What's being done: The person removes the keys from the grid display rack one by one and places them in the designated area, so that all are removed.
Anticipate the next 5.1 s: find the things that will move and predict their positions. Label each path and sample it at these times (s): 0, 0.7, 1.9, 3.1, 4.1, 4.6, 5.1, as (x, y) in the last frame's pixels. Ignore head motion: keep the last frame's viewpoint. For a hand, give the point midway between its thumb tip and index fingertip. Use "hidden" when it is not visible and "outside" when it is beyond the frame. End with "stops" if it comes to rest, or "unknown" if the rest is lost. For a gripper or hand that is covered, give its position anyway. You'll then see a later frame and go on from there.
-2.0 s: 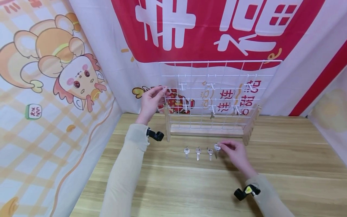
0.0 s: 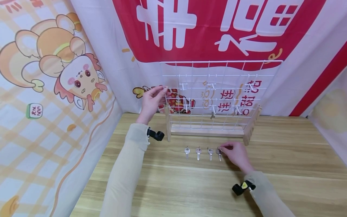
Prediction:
silver key: (212, 115) (212, 115) (213, 115) (216, 117) (227, 129) (231, 140) (230, 151)
right hand: (217, 147) (223, 127) (213, 111) (216, 113) (227, 124) (230, 135) (229, 144)

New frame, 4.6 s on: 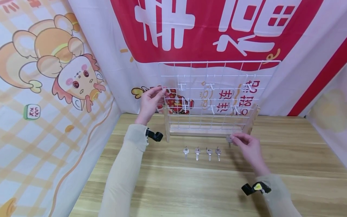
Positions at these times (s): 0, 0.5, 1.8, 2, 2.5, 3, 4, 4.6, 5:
silver key: (229, 140) (229, 151) stops
right hand: (229, 135) (228, 144) (225, 146) (226, 146) (227, 145) (235, 129) (233, 108) stops

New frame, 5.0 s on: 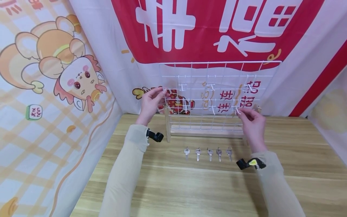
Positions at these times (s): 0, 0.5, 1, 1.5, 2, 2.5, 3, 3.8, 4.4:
silver key: (235, 113) (236, 117) (240, 118) (245, 123) (244, 133) (243, 147) (240, 155) stops
right hand: (235, 109) (238, 112) (241, 114) (246, 118) (246, 129) (243, 142) (237, 148) (236, 147) (250, 138)

